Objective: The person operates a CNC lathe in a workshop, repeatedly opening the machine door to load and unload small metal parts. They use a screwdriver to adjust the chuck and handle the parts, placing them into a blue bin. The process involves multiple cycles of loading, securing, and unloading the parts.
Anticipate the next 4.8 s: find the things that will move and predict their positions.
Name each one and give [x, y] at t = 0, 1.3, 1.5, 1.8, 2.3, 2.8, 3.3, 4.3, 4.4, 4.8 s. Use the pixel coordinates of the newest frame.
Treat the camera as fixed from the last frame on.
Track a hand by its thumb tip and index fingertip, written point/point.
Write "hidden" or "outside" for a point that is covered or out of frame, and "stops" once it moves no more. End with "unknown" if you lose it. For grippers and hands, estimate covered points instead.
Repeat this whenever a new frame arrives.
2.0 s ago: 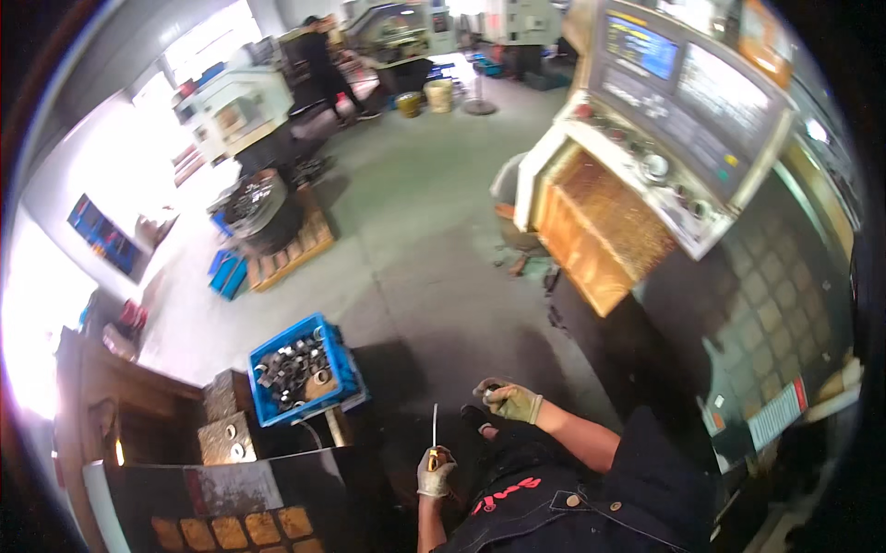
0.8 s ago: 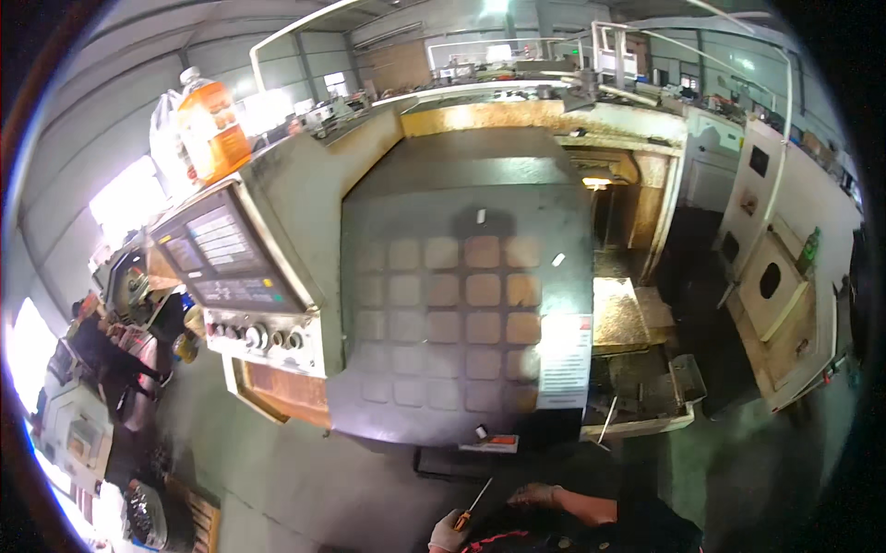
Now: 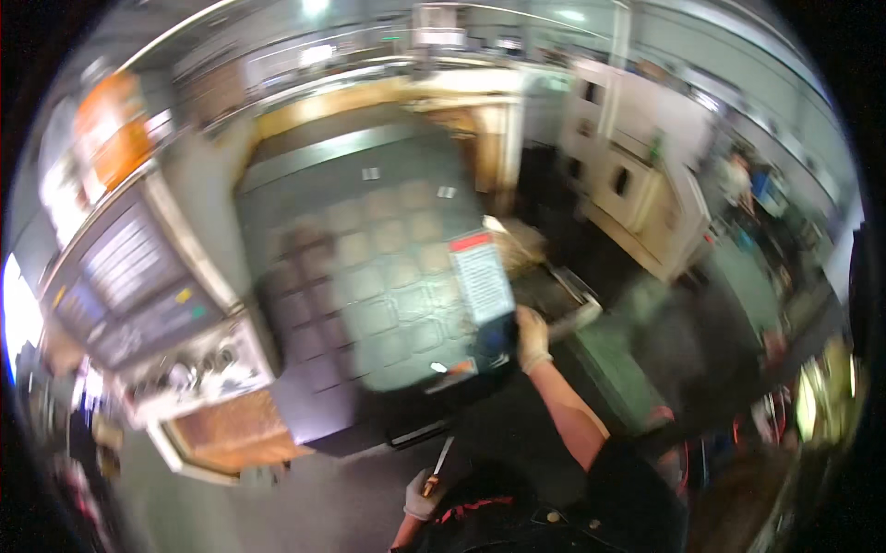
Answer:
orange-handled tool with long metal tip and red hose: [435, 476] [423, 504] [426, 507] [417, 508] [419, 510] [421, 507] [432, 507] [418, 512] [411, 513] [372, 516]
left hand: [444, 483]/[439, 474] [430, 514]/[425, 502] [431, 517]/[425, 503] [426, 518]/[417, 505] [427, 521]/[419, 508] [428, 517]/[421, 505] [431, 520]/[429, 506] [423, 524]/[419, 511] [421, 525]/[417, 513] [390, 530]/[382, 511]

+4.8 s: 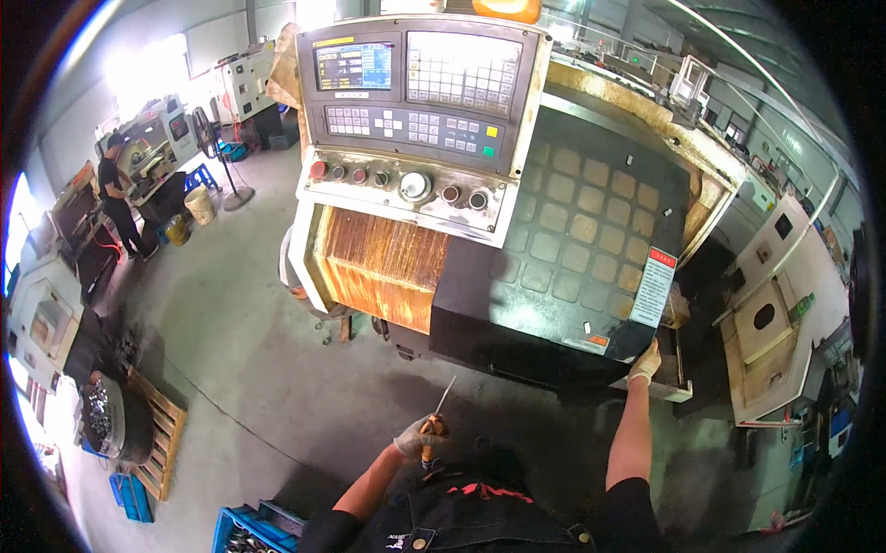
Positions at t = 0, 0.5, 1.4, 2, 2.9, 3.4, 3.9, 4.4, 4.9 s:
orange-handled tool with long metal tip and red hose: [435, 418] [367, 395] [375, 424] [411, 419] [468, 410] [521, 319] [526, 290] [533, 263] [537, 249]
dark gray sliding lathe door with gray grid window: [584, 231] [577, 228] [582, 236] [587, 235] [494, 184] [501, 161] stops
small metal ring part: hidden hidden hidden hidden [536, 316] [555, 239] [540, 220] [537, 224] [543, 222]
left hand: [442, 439]/[445, 420] [352, 380]/[368, 377] [365, 404]/[368, 412] [366, 456]/[363, 441] [466, 422]/[470, 407] [528, 328]/[518, 321] [531, 299]/[519, 297] [538, 272]/[526, 270] [545, 258]/[535, 255]
right hand: [655, 338]/[647, 338] [654, 337]/[642, 334] [643, 339]/[640, 339] [636, 335]/[625, 342] [539, 322]/[528, 320] [547, 237]/[543, 242] [524, 219]/[527, 217] [529, 222]/[528, 226] [540, 220]/[537, 221]

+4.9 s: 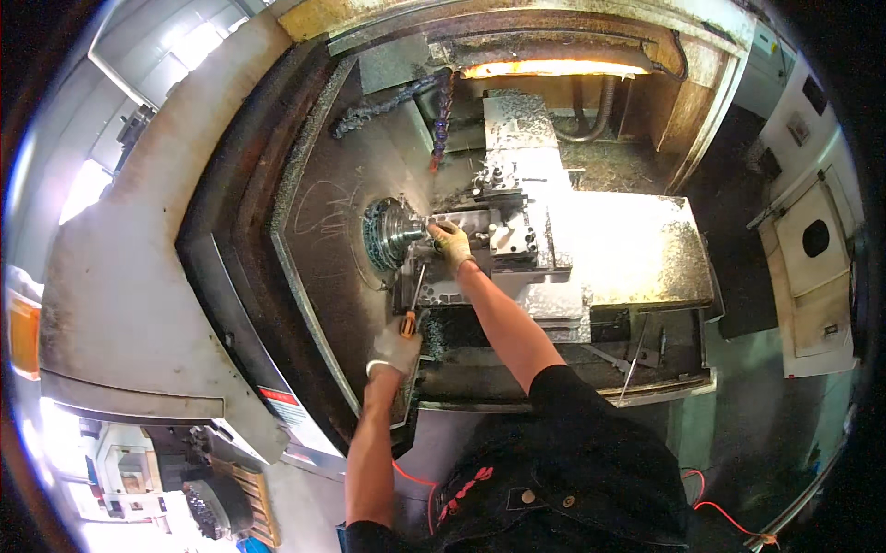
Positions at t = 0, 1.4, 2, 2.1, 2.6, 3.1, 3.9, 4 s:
orange-handled tool with long metal tip and red hose: [410, 317] [428, 367] [267, 479] [258, 467] [252, 459] [260, 461] [409, 527] [416, 529]
dark gray sliding lathe door with gray grid window: [228, 318] [228, 318] [228, 318] [228, 318] [228, 318] [228, 318] [287, 442] [289, 448]
small metal ring part: [438, 227] [436, 224] [431, 225] [436, 218] [441, 223] [408, 244] hidden hidden
small metal ring part: [426, 228] [435, 236] hidden hidden hidden [420, 284] [412, 488] [421, 490]
left hand: [421, 331]/[412, 322] [438, 377]/[424, 364] [272, 480]/[259, 464] [263, 472]/[250, 455] [257, 465]/[249, 443] [257, 455]/[249, 443] [421, 530]/[410, 524] [429, 532]/[418, 526]
right hand: [434, 223]/[436, 220] [430, 227]/[433, 211] [431, 222]/[434, 209] [431, 221]/[433, 210] [435, 223]/[438, 215] [419, 278]/[416, 264] [393, 471]/[392, 451] [404, 471]/[403, 452]

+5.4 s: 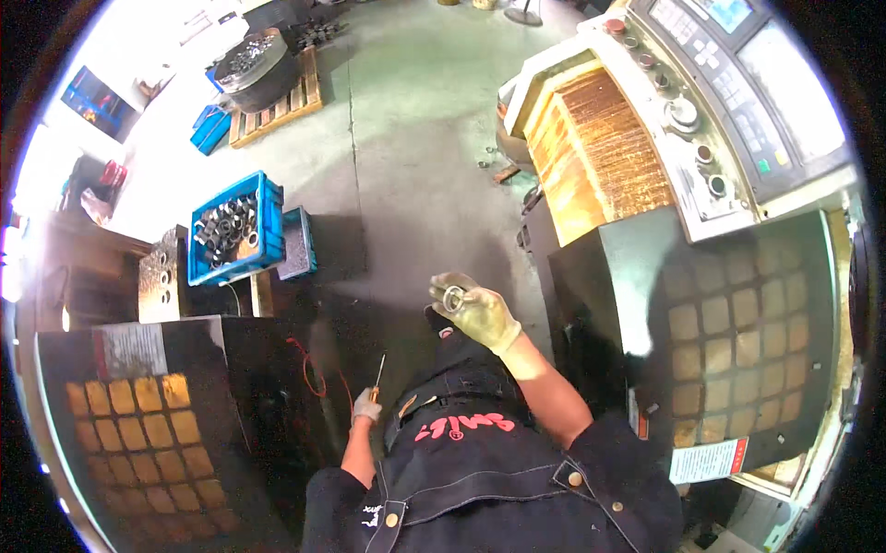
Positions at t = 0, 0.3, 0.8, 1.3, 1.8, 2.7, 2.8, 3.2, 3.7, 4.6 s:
orange-handled tool with long metal tip and red hose: [375, 390] [353, 404] [378, 423] [376, 410] [374, 397] [371, 363] [366, 366] [373, 354] [376, 366] [295, 418]
black sliding lathe door with amber grid window: [145, 463] [145, 463] [145, 463] [145, 463] [145, 463] [145, 463] [145, 463] [145, 463] [145, 463] [144, 488]
small metal ring part: [454, 297] [390, 266] [319, 301] [220, 319] [218, 231] hidden hidden hidden hidden hidden
small metal ring part: hidden hidden hidden hidden hidden [230, 229] [233, 234] [235, 271] [209, 316] hidden
left hand: [378, 403]/[376, 390] [362, 418]/[354, 409] [386, 427]/[378, 427] [373, 423]/[372, 427] [373, 389]/[370, 395] [375, 352]/[375, 362] [371, 354]/[369, 365] [379, 340]/[377, 359] [382, 358]/[381, 368] [297, 412]/[289, 419]
right hand: [459, 293]/[446, 278] [391, 252]/[377, 255] [308, 296]/[310, 298] [218, 322]/[222, 313] [226, 234]/[216, 233] [227, 230]/[233, 235] [226, 235]/[231, 243] [231, 268]/[236, 276] [210, 312]/[215, 324] [212, 302]/[212, 317]

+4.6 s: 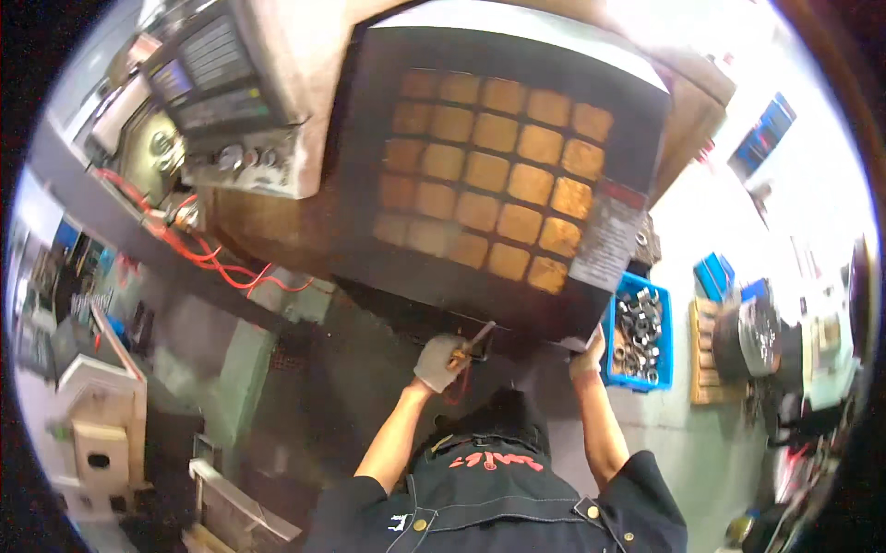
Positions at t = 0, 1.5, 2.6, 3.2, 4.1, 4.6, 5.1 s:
orange-handled tool with long metal tip and red hose: [462, 353] [450, 204] [431, 200] [434, 202] [428, 203] [437, 195] [433, 186]
black sliding lathe door with amber grid window: [487, 173] [369, 102] stops
small metal ring part: hidden [483, 248] [462, 141] [457, 145] [462, 141] [460, 144] [451, 150]
small metal ring part: hidden [453, 130] [446, 139] [443, 143] [447, 138] [452, 146] [448, 152]
left hand: [467, 358]/[464, 345] [450, 215]/[446, 212] [435, 213]/[427, 205] [435, 213]/[429, 208] [426, 214]/[423, 211] [435, 205]/[430, 201] [431, 198]/[426, 194]
right hand: [599, 320]/[586, 308] [489, 236]/[482, 242] [443, 134]/[452, 139] [439, 142]/[441, 146] [446, 138]/[452, 139] [453, 143]/[451, 143] [448, 145]/[443, 150]

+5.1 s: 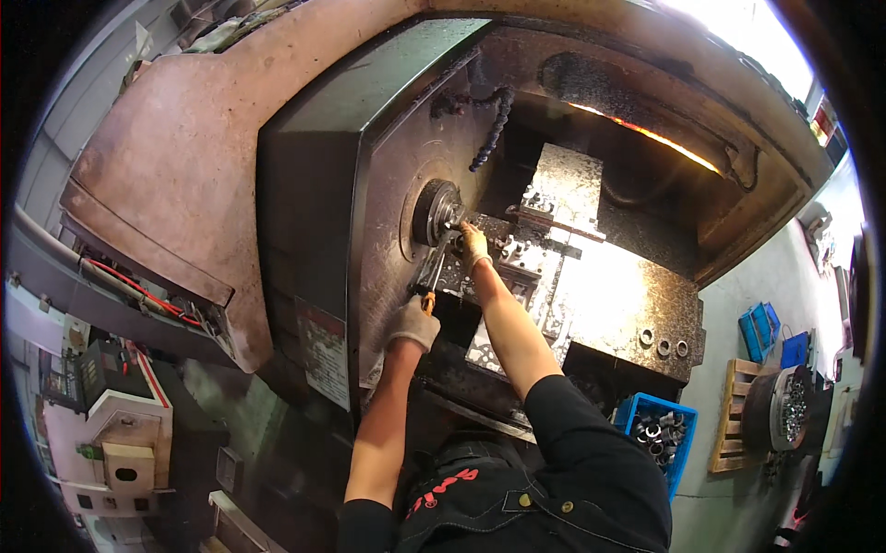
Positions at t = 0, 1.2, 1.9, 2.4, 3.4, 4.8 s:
orange-handled tool with long metal tip and red hose: [429, 297] [438, 330] [374, 462] [248, 435] [210, 371] [330, 471]
black sliding lathe door with amber grid window: [305, 242] [305, 242] [305, 242] [305, 242] [305, 242] [287, 349]
small metal ring part: [455, 239] hidden hidden hidden hidden [401, 453]
left hand: [425, 316]/[421, 306] [434, 346]/[429, 334] [393, 475]/[390, 457] [272, 439]/[259, 420] [223, 379]/[208, 351] [349, 487]/[346, 459]
right hand: [460, 220]/[455, 225] [460, 215]/[470, 205] [452, 225]/[461, 208] [458, 219]/[461, 210] [452, 222]/[458, 213] [399, 447]/[397, 420]

